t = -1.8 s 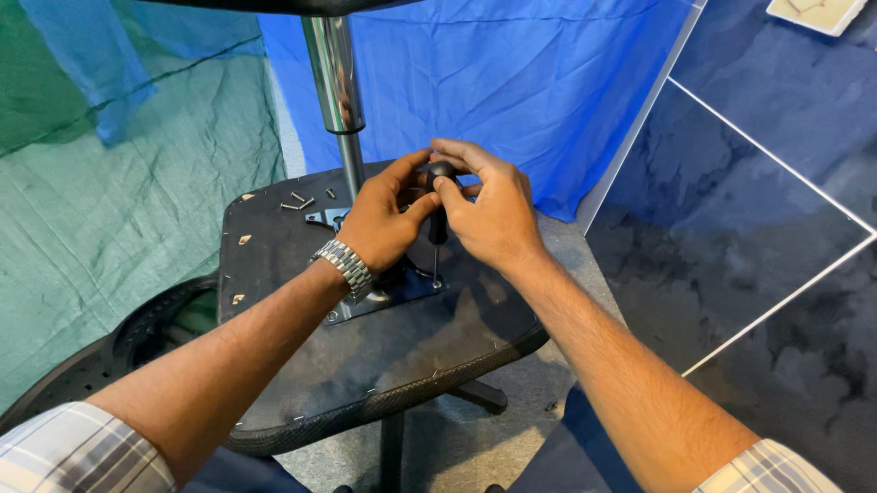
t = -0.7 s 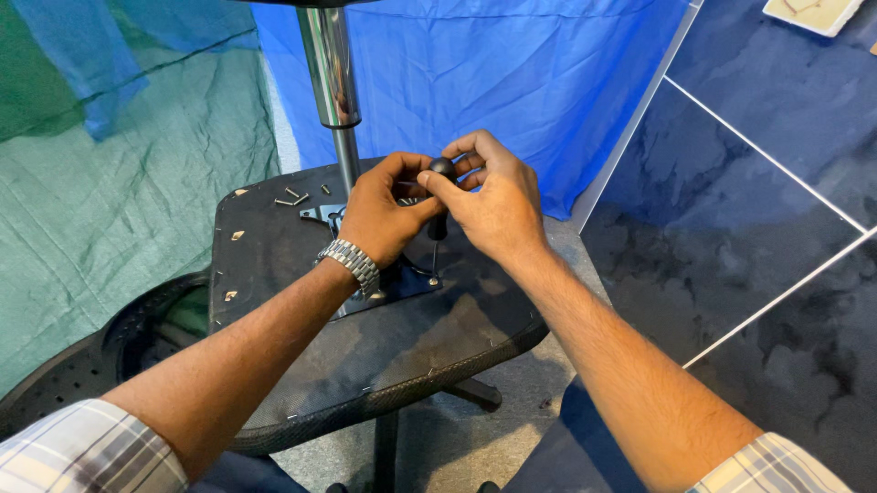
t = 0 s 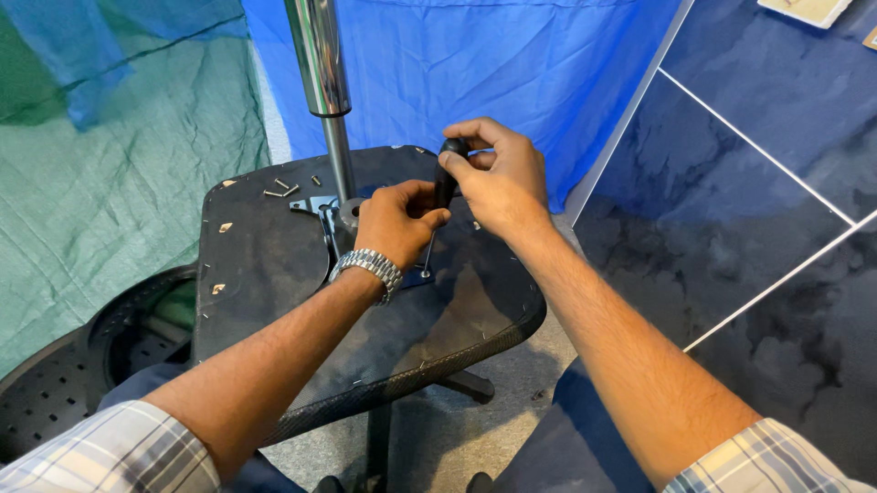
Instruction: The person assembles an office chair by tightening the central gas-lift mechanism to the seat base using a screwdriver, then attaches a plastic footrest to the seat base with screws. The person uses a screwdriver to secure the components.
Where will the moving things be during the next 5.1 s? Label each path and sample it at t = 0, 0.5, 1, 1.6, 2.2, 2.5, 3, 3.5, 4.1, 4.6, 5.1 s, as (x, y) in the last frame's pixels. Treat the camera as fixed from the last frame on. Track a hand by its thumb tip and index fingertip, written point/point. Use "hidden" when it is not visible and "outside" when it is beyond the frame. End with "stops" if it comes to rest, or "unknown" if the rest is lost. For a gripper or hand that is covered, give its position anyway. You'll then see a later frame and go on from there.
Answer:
right hand: (443, 156)/(448, 133) (434, 160)/(445, 128) (434, 159)/(443, 132) (427, 162)/(451, 117) (425, 149)/(452, 116) (433, 155)/(442, 123) (431, 147)/(436, 116) (437, 154)/(444, 122) (441, 149)/(444, 116) (439, 144)/(449, 123) (430, 148)/(453, 121)

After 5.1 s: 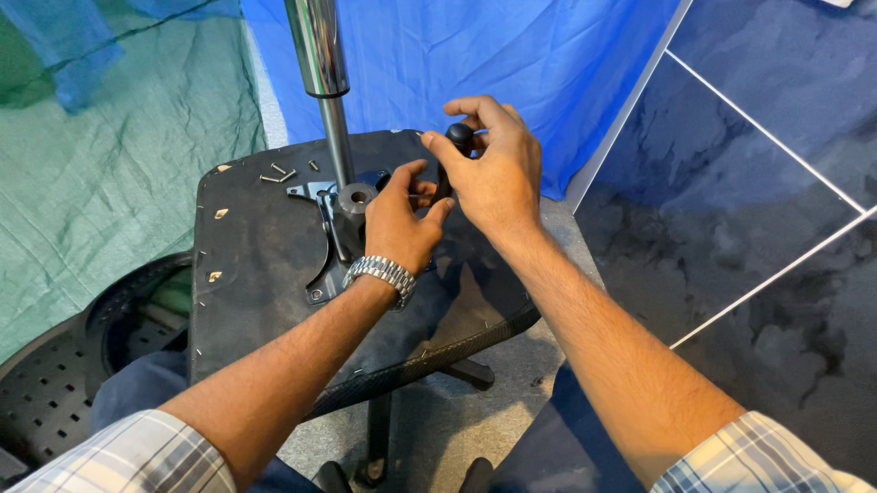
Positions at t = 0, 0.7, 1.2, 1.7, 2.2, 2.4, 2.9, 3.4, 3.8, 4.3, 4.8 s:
left hand: (448, 206)/(422, 169) (440, 190)/(426, 164) (443, 194)/(431, 178) (444, 194)/(432, 180) (440, 196)/(437, 171) (449, 200)/(442, 178) (448, 193)/(438, 174) (440, 194)/(433, 171) (447, 190)/(427, 152) (451, 195)/(434, 179) (449, 197)/(431, 179)

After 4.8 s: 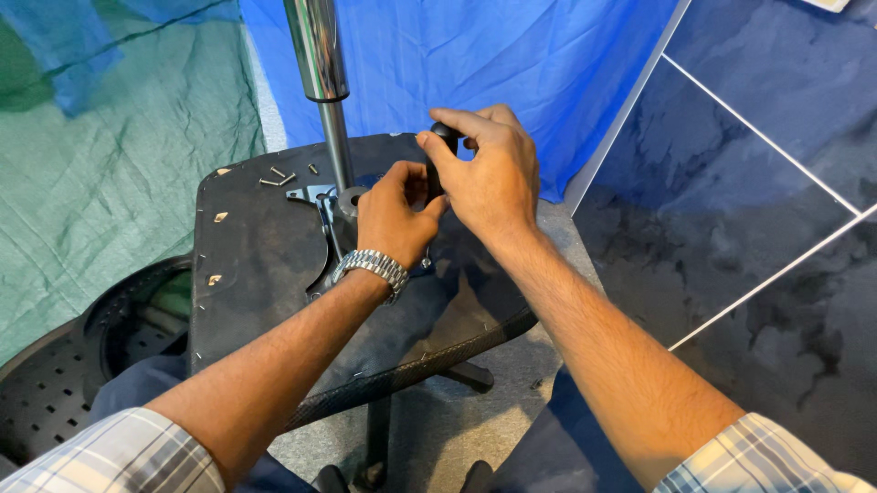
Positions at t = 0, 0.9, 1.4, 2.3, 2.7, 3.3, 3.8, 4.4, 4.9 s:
left hand: (445, 199)/(427, 181) (434, 193)/(422, 150) (437, 186)/(420, 150) (442, 168)/(431, 143) (442, 170)/(421, 132) (441, 167)/(434, 143) (442, 163)/(423, 134) (445, 167)/(427, 154) (449, 163)/(441, 141)
right hand: (424, 140)/(436, 112) (441, 131)/(450, 98) (435, 137)/(445, 112) (429, 135)/(446, 96) (433, 137)/(440, 104) (432, 137)/(435, 103) (428, 141)/(450, 113) (422, 136)/(451, 111) (432, 135)/(434, 107)

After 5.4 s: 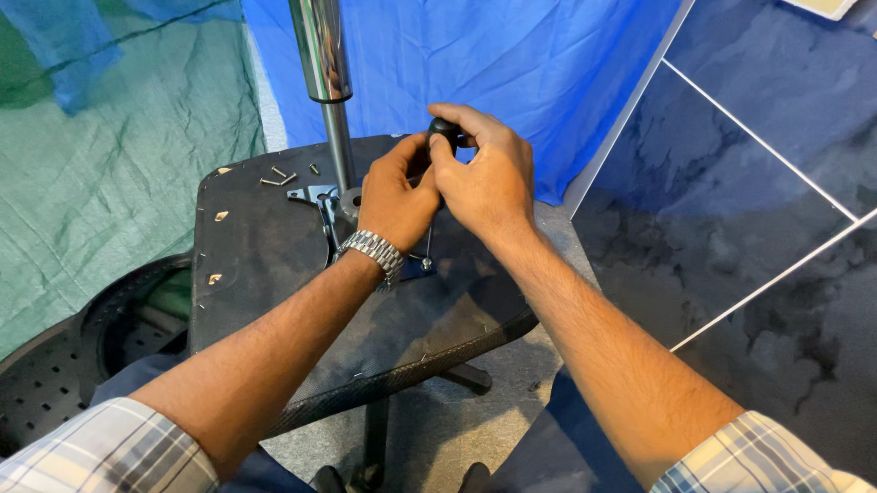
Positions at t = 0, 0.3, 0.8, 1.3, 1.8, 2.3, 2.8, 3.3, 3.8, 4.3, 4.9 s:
left hand: (443, 159)/(440, 135) (444, 163)/(426, 149) (442, 164)/(430, 147) (445, 163)/(441, 140) (446, 160)/(433, 137) (448, 167)/(428, 150) (447, 168)/(432, 150) (451, 170)/(436, 147) (442, 170)/(435, 146) (446, 154)/(439, 131) (447, 164)/(416, 127)
right hand: (434, 138)/(435, 106) (422, 137)/(453, 99) (418, 138)/(452, 95) (436, 143)/(437, 101) (436, 143)/(450, 106) (434, 140)/(457, 111) (426, 137)/(446, 112) (429, 135)/(449, 103) (441, 135)/(445, 96) (438, 139)/(442, 103) (426, 139)/(441, 107)

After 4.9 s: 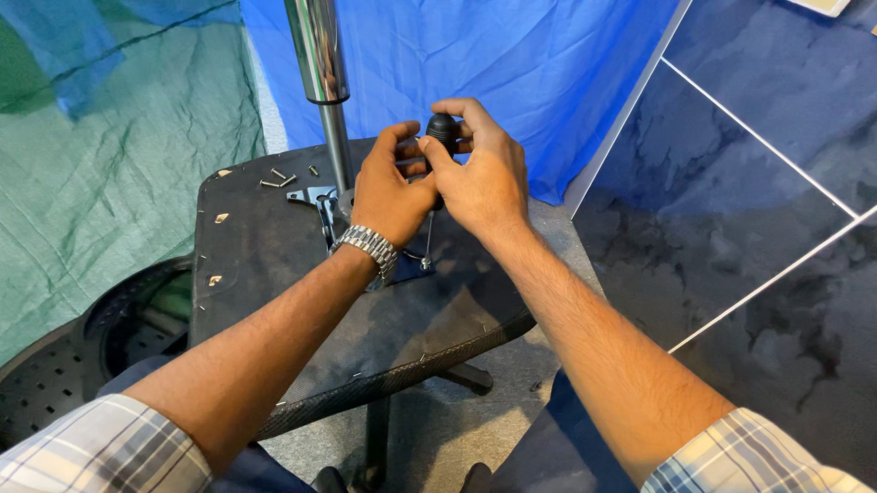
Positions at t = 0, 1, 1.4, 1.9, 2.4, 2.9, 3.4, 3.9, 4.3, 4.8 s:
black-handled screwdriver: (434, 173) (435, 173) (437, 173) (437, 173) (440, 176) (436, 175) (428, 178) (429, 184) (428, 193) (429, 194)
left hand: (446, 164)/(415, 127) (442, 158)/(434, 143) (442, 159)/(439, 133) (446, 166)/(428, 139) (447, 168)/(433, 149) (444, 163)/(435, 143) (435, 156)/(429, 134) (430, 150)/(424, 135) (427, 159)/(422, 142) (434, 190)/(420, 156)
right hand: (425, 139)/(440, 107) (429, 137)/(441, 98) (432, 134)/(439, 104) (433, 133)/(443, 107) (424, 139)/(449, 99) (431, 133)/(434, 101) (435, 145)/(429, 114) (429, 133)/(424, 94) (426, 145)/(422, 105) (413, 152)/(427, 121)

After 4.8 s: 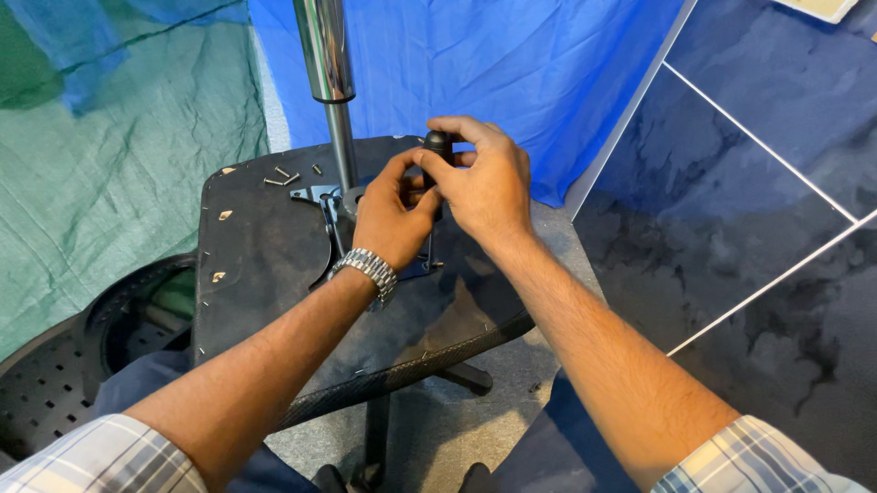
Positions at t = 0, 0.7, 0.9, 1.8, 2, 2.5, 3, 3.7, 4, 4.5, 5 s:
black-handled screwdriver: (434, 194) (444, 186) (448, 186) (461, 190) (454, 193) (455, 193) (440, 204) (411, 202) (394, 208) (391, 217) (395, 219)
small silver screw: (437, 264) (438, 254) (436, 256) hidden hidden (308, 240) stops
black chair seat with gas-lift mechanism: (359, 274) (359, 274) (359, 274) (359, 274) (359, 274) (359, 274) (365, 266) (362, 267) (354, 268) (351, 268) (346, 257)
left hand: (439, 191)/(426, 156) (430, 263)/(429, 238) (431, 262)/(430, 245) (331, 273)/(324, 265) (311, 254)/(300, 246) (292, 258)/(279, 248) (260, 299)/(200, 270) (268, 317)/(197, 299) (275, 332)/(200, 313) (312, 346)/(235, 330) (350, 350)/(252, 304)
right hand: (420, 152)/(434, 121) (435, 156)/(447, 110) (445, 156)/(462, 111) (460, 159)/(472, 119) (448, 163)/(459, 121) (440, 179)/(461, 120) (429, 183)/(461, 132) (392, 183)/(415, 155) (373, 189)/(407, 167) (374, 199)/(406, 174) (377, 202)/(408, 178)

